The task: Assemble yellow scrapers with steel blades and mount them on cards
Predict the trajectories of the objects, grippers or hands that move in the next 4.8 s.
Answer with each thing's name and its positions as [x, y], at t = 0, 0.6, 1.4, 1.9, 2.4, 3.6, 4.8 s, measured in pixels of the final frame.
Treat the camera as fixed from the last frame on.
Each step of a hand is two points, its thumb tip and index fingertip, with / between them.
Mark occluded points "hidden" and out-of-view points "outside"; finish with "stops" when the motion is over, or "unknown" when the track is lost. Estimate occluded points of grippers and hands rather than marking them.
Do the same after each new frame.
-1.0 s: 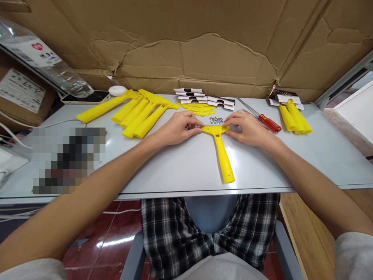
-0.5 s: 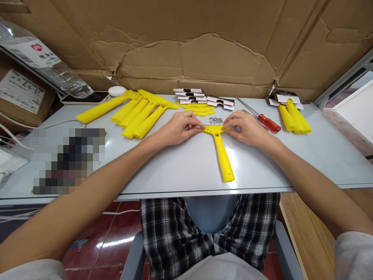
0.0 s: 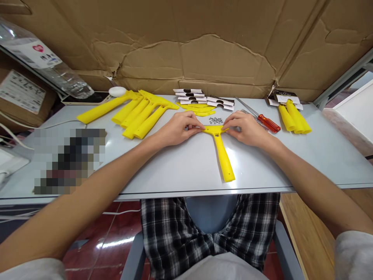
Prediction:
left hand: [203, 130]/[205, 131] [190, 116]/[194, 109] [189, 117]/[194, 112] [189, 118]/[191, 115] [191, 125]/[189, 128] [191, 129]/[188, 123] [196, 127]/[197, 128]
right hand: [226, 130]/[221, 131] [240, 119]/[232, 115] [240, 118]/[231, 115] [239, 119]/[231, 116] [231, 131]/[230, 119] [229, 134]/[229, 120] [228, 119]/[227, 121]

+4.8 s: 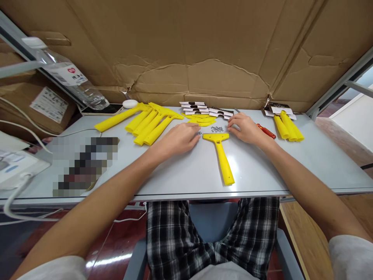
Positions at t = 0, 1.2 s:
left hand: [199, 135]/[200, 135] [205, 138]/[211, 134]
right hand: [228, 128]/[227, 130] [221, 131]/[214, 134]

